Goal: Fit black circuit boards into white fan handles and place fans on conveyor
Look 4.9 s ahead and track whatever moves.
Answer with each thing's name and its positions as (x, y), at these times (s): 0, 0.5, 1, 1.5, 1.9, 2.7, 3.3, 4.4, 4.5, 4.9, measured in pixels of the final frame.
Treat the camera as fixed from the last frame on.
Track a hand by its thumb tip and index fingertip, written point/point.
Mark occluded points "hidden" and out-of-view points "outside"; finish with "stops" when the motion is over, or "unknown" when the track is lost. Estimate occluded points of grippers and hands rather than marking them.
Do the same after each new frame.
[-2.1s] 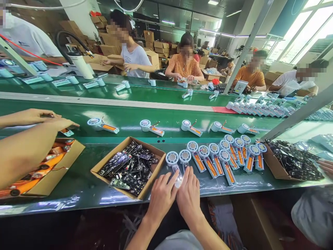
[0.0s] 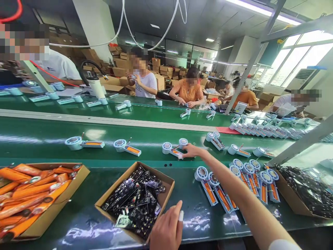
white handheld fan: (171, 149) (186, 168) (199, 208) (193, 204) (192, 208) (189, 208) (188, 210) stops
white handheld fan: (186, 145) (193, 160) (209, 199) stops
black circuit board: hidden hidden hidden (180, 217) (175, 216) (176, 221) (176, 223) (180, 224) stops
left hand: (178, 216)/(183, 201) (136, 190)/(136, 187) unknown
right hand: (192, 140)/(193, 138) (184, 174)/(187, 171) (208, 219)/(205, 205) (195, 212)/(188, 211) (193, 217)/(181, 214) (188, 225)/(182, 221) (190, 220)/(183, 220) stops

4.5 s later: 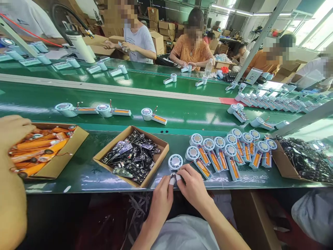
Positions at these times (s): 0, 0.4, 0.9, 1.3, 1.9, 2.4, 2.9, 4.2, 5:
black circuit board: (172, 178) (172, 177) (174, 175) (170, 172) (170, 172) (166, 177) stops
left hand: (171, 181)/(176, 182) (170, 181)/(176, 185) (173, 177)/(181, 173) (169, 175)/(174, 173) (169, 173)/(174, 172) (170, 176)/(172, 168) (168, 177)/(174, 169) (170, 175)/(174, 167) (168, 176)/(172, 166)
right hand: (181, 176)/(175, 176) (182, 175)/(174, 175) (188, 174)/(185, 172) (188, 166)/(180, 162) (179, 172)/(171, 172) (181, 171)/(175, 171) (177, 171)/(173, 172) (180, 170)/(174, 173) (186, 169)/(182, 160)

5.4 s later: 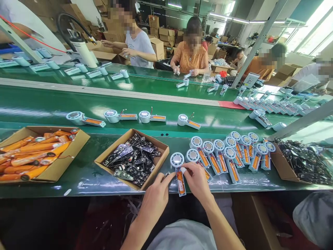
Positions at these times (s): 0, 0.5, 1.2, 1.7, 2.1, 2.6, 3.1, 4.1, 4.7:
black circuit board: (168, 176) (167, 178) (170, 174) (171, 174) (175, 174) (193, 191) (190, 184) (185, 185) (185, 180)
left hand: (163, 183)/(176, 173) (164, 184)/(177, 175) (166, 180)/(174, 170) (167, 179)/(177, 171) (172, 177)/(178, 170) (185, 178)/(185, 173) (183, 178)/(180, 169) (181, 181)/(183, 171) (176, 175)/(179, 167)
right hand: (183, 169)/(178, 168) (181, 174)/(174, 174) (179, 173)/(179, 177) (179, 172)/(171, 169) (178, 169)/(175, 172) (184, 181)/(183, 178) (189, 170)/(189, 167) (182, 173)/(187, 192) (187, 183)/(182, 170)

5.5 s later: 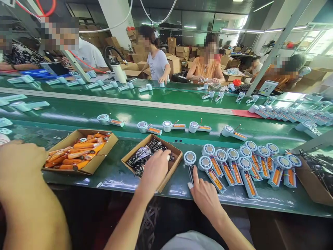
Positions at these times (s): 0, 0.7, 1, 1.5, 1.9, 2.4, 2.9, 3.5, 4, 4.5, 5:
white handheld fan: (210, 172) (207, 170) (208, 180) (204, 182) (205, 183) (204, 183) (204, 184) stops
black circuit board: (192, 175) (181, 172) stops
black circuit board: hidden (206, 177) (188, 184) (190, 186) (191, 184) (194, 186) (195, 186) (196, 183) (194, 182) stops
left hand: (166, 160)/(172, 157) (204, 180)/(210, 177) (193, 187)/(194, 179) (196, 186)/(198, 184) (199, 184)/(201, 187) (195, 185)/(197, 194) (195, 184)/(196, 196) (193, 184)/(194, 193) (191, 185)/(195, 188) (190, 186)/(197, 185) (190, 188)/(194, 188)
right hand: (193, 185)/(194, 167) (212, 171)/(209, 172) (212, 182)/(205, 181) (203, 188)/(195, 184) (206, 189)/(197, 183) (204, 183)/(200, 186) (201, 182)/(201, 189) (203, 181)/(199, 180) (213, 184)/(208, 178) (212, 194)/(205, 190) (198, 185)/(195, 180)

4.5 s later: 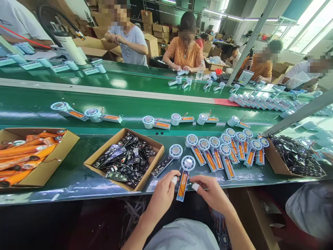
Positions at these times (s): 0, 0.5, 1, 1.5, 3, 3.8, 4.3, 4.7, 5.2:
black circuit board: (176, 177) (176, 175) (174, 179) (174, 181) (173, 180) (175, 184) (171, 184) (192, 194) (193, 175)
left hand: (173, 179)/(180, 176) (173, 180)/(177, 180) (179, 176)/(181, 182) (176, 182)/(181, 175) (170, 187)/(183, 179) (174, 186)/(180, 178) (176, 182)/(183, 178) (180, 184)/(182, 177) (186, 177)/(186, 176)
right hand: (195, 182)/(189, 179) (182, 177)/(178, 172) (185, 178)/(178, 178) (187, 174)/(184, 178) (189, 175)/(187, 173) (185, 178)/(179, 179) (186, 176)/(178, 175) (188, 180)/(185, 176) (194, 178)/(194, 169)

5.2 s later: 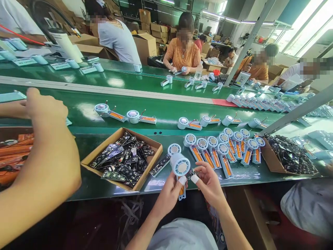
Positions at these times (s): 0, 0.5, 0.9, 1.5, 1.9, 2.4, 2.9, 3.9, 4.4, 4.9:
white handheld fan: (169, 156) (169, 156) (169, 156) (169, 156) (169, 156) (169, 156) (172, 155) (189, 102) (192, 105) (192, 105)
white handheld fan: (181, 174) (182, 176) (183, 174) (180, 176) (185, 174) (183, 170) (191, 168) (195, 102) (198, 104) (198, 104)
black circuit board: (160, 165) (160, 165) (160, 165) (160, 165) (160, 165) (160, 165) (168, 160) (188, 123) (195, 109) (195, 109)
black circuit board: (191, 174) (188, 189) (188, 184) (186, 189) (191, 183) (186, 183) (193, 175) (198, 125) (199, 108) (199, 108)
white handheld fan: (139, 117) (139, 117) (139, 117) (139, 117) (139, 117) (139, 117) (139, 117) (139, 117) (162, 100) (135, 92)
white handheld fan: (108, 112) (108, 112) (108, 112) (108, 112) (108, 112) (108, 112) (108, 112) (108, 112) (108, 112) (122, 90)
left hand: (185, 176)/(185, 175) (180, 176)/(184, 175) (181, 180)/(182, 172) (180, 175)/(184, 175) (181, 175)/(186, 171) (181, 175)/(179, 166) (172, 167)/(172, 162) (174, 171)/(180, 169) (171, 167)/(178, 169) (171, 165)/(176, 171)
right hand: (193, 177)/(193, 168) (181, 191)/(189, 204) (186, 178)/(189, 195) (190, 196)/(187, 180) (193, 191)/(193, 173) (191, 190)/(186, 169) (193, 186)/(189, 170) (190, 111)/(193, 109) (175, 122)/(175, 119) (142, 110)/(146, 106)

